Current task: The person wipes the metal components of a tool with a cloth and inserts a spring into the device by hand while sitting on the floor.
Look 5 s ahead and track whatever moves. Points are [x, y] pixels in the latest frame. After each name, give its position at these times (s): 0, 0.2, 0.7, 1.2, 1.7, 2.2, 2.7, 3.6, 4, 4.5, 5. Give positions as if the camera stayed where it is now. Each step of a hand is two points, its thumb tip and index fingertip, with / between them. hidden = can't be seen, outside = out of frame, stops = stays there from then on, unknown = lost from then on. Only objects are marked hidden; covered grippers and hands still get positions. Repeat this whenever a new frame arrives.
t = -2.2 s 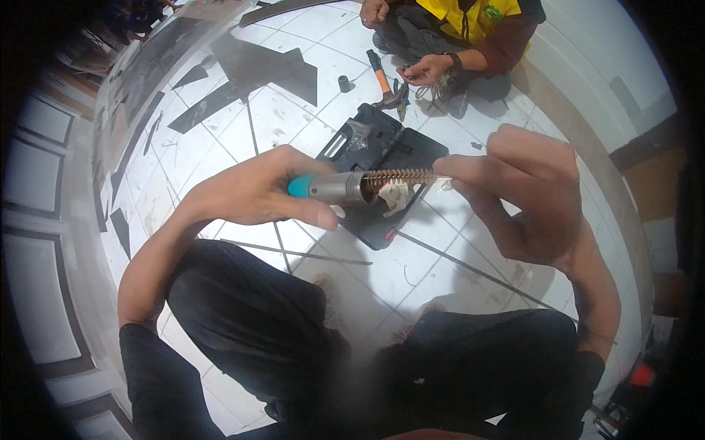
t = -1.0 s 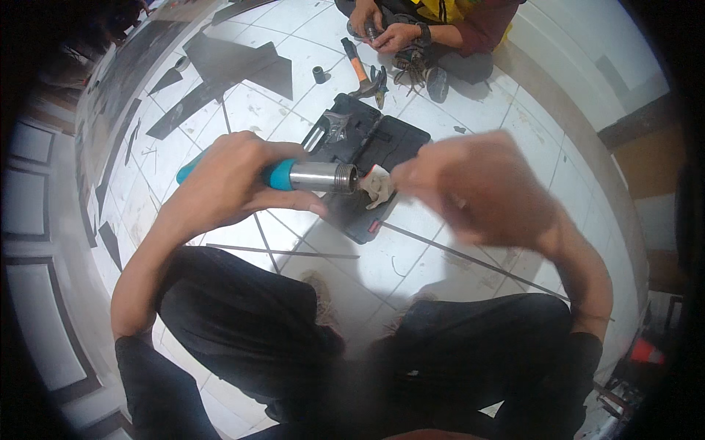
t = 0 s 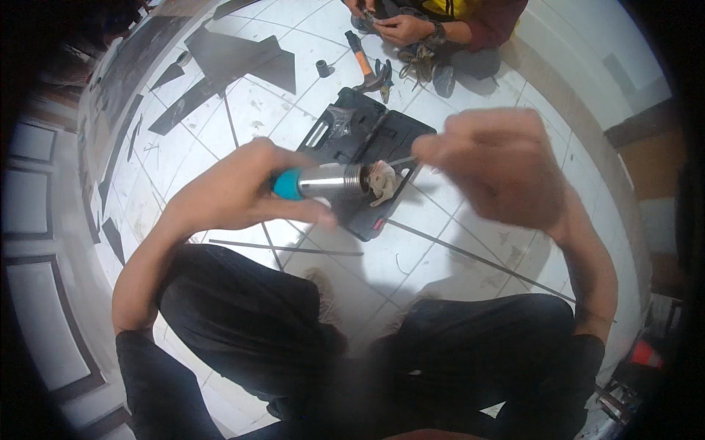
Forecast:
teal nail gun tool with steel barrel: [297, 184] [291, 172] [304, 163] [303, 167] [299, 163] [304, 171] [308, 176] [305, 169] [317, 172] [320, 178] [306, 170]
copper wire bottle brush: [394, 163] [380, 178] [385, 164] [380, 163] [378, 169] [380, 165] [381, 160] [384, 166] [388, 158] [391, 179] [385, 159]
left hand: [325, 228]/[305, 189] [322, 209]/[294, 174] [330, 196]/[306, 159] [332, 203]/[306, 154] [329, 199]/[302, 153] [331, 204]/[307, 169] [329, 213]/[306, 174] [331, 210]/[312, 180] [337, 209]/[311, 178] [344, 211]/[319, 192] [333, 215]/[311, 192]
right hand: [437, 167]/[430, 158] [430, 185]/[419, 175] [419, 179]/[410, 171] [418, 165]/[408, 157] [414, 175]/[402, 168] [410, 162]/[407, 159] [416, 154]/[411, 154] [426, 172]/[421, 168] [420, 159]/[418, 154] [427, 186]/[428, 184] [421, 175]/[427, 169]

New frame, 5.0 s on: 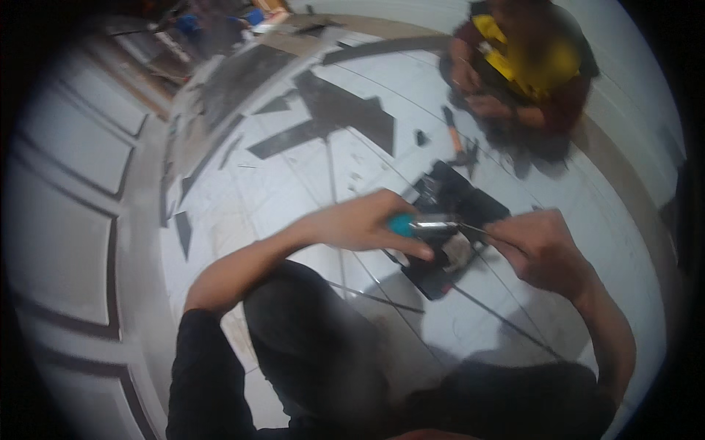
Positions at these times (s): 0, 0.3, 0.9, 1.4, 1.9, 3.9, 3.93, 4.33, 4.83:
teal nail gun tool with steel barrel: [410, 225] [410, 232] [405, 229] [405, 226] [405, 227] [375, 197] [373, 198] [355, 214] [394, 228]
left hand: [425, 263]/[408, 244] [421, 265]/[407, 232] [424, 262]/[418, 238] [423, 260]/[406, 234] [418, 258]/[403, 232] [384, 226]/[386, 198] [383, 225]/[386, 196] [371, 240]/[352, 192] [412, 258]/[392, 230]
right hand: [494, 244]/[499, 239] [498, 238]/[505, 235] [497, 232]/[503, 230] [502, 243]/[499, 240] [502, 232]/[488, 225] [441, 223]/[441, 204] [442, 222]/[442, 203] [480, 228]/[482, 224] [500, 233]/[501, 231]

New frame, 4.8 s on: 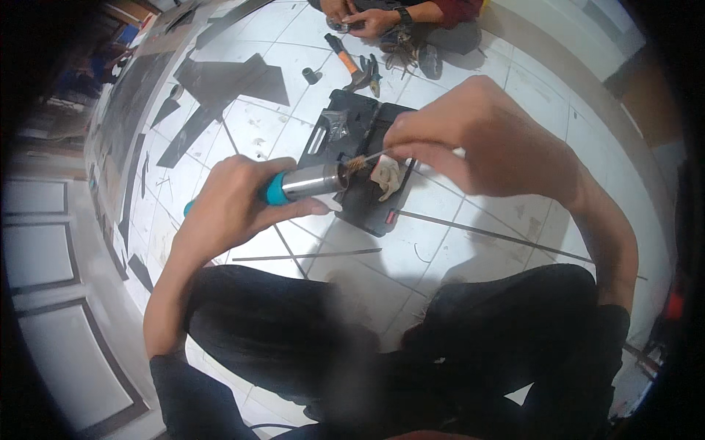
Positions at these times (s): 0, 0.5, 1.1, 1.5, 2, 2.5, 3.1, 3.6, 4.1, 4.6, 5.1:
teal nail gun tool with steel barrel: [282, 188] [288, 192] [288, 184] [285, 196] [282, 188] [284, 176] [288, 182] [280, 178] [277, 173] [287, 175] [291, 185]
copper wire bottle brush: [361, 161] [365, 172] [364, 158] [360, 180] [357, 189] [360, 167] [355, 163] [354, 148] [361, 151] [368, 163] [367, 174]
left hand: [316, 214]/[283, 190] [321, 220]/[295, 182] [319, 215]/[294, 179] [313, 220]/[293, 176] [315, 218]/[295, 182] [319, 204]/[295, 178] [321, 216]/[299, 184] [321, 220]/[299, 188] [317, 210]/[295, 178] [320, 207]/[294, 170] [324, 217]/[300, 173]
right hand: [407, 147]/[408, 144] [420, 163]/[409, 160] [414, 146]/[394, 141] [416, 176]/[397, 173] [422, 177]/[389, 173] [418, 167]/[400, 164] [408, 152]/[390, 153] [410, 142]/[391, 142] [427, 144]/[409, 144] [429, 158]/[408, 158] [421, 164]/[402, 165]

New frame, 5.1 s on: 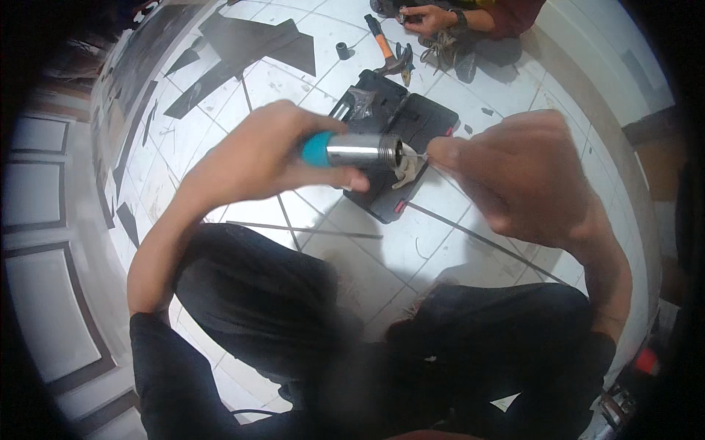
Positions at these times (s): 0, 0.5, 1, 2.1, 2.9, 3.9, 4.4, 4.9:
teal nail gun tool with steel barrel: [325, 150] [327, 146] [330, 155] [320, 151] [322, 149] [303, 126] [359, 155] [380, 149]
copper wire bottle brush: [414, 154] [412, 149] [415, 143] [410, 154] [408, 156] [449, 84] [437, 83] [452, 116]
left hand: [355, 189]/[334, 140] [359, 185]/[334, 152] [357, 196]/[338, 152] [346, 184]/[328, 139] [347, 194]/[329, 143] [340, 169]/[310, 126] [401, 192]/[404, 147] [419, 189]/[441, 140]
right hand: [468, 157]/[452, 153] [461, 157]/[441, 147] [463, 145]/[447, 141] [465, 167]/[442, 155] [462, 172]/[441, 167] [507, 111]/[495, 103] [418, 197]/[418, 99] [411, 175]/[419, 96]

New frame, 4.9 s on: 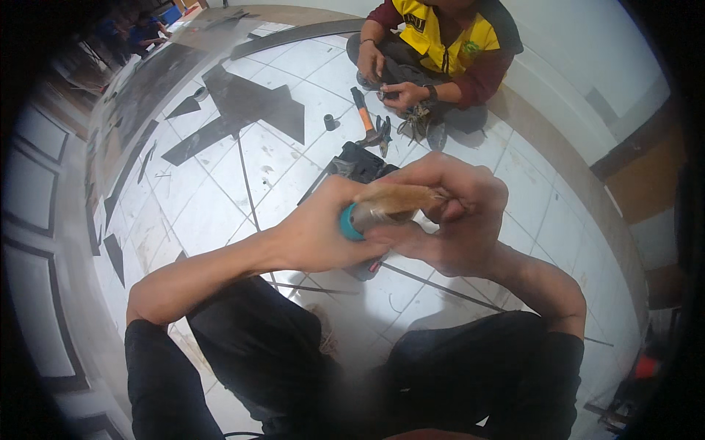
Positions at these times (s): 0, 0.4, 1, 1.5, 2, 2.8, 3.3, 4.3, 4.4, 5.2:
teal nail gun tool with steel barrel: [355, 221] [346, 220] [327, 243] [327, 244] [331, 226] [338, 203] [343, 196] [336, 194] [340, 194] [355, 173]
copper wire bottle brush: [401, 199] [367, 243] [361, 338] [360, 328] [381, 250] [387, 160] [381, 132] [414, 124] [414, 132] [405, 247]
left hand: [383, 248]/[400, 212] [387, 233]/[399, 209] [363, 267]/[371, 233] [358, 265]/[375, 234] [364, 250]/[375, 230] [380, 227]/[368, 207] [381, 212]/[359, 190] [372, 207]/[344, 204] [371, 207]/[344, 205] [358, 166]/[354, 167]
right hand: [375, 239]/[379, 189] [365, 253]/[362, 203] [362, 272]/[355, 241] [360, 265]/[347, 232] [351, 255]/[357, 210] [360, 211]/[368, 181] [359, 193]/[370, 168] [413, 141]/[402, 161] [413, 151]/[401, 168] [414, 256]/[419, 259]

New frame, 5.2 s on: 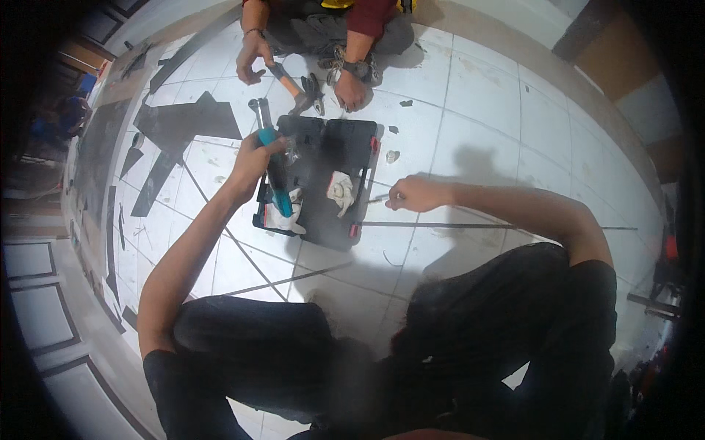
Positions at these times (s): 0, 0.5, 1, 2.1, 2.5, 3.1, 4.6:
teal nail gun tool with steel barrel: [271, 154] [278, 148] [268, 38] stops
copper wire bottle brush: [378, 199] [382, 193] [383, 190] [391, 202] stops
left hand: [285, 141]/[284, 143] [284, 127]/[282, 133] [270, 161]/[276, 172] [284, 196]/[279, 201] [285, 200]/[278, 199] stops
right hand: [390, 205]/[398, 206] [394, 199]/[402, 205] [398, 196]/[407, 199] [405, 208]/[411, 203] stops

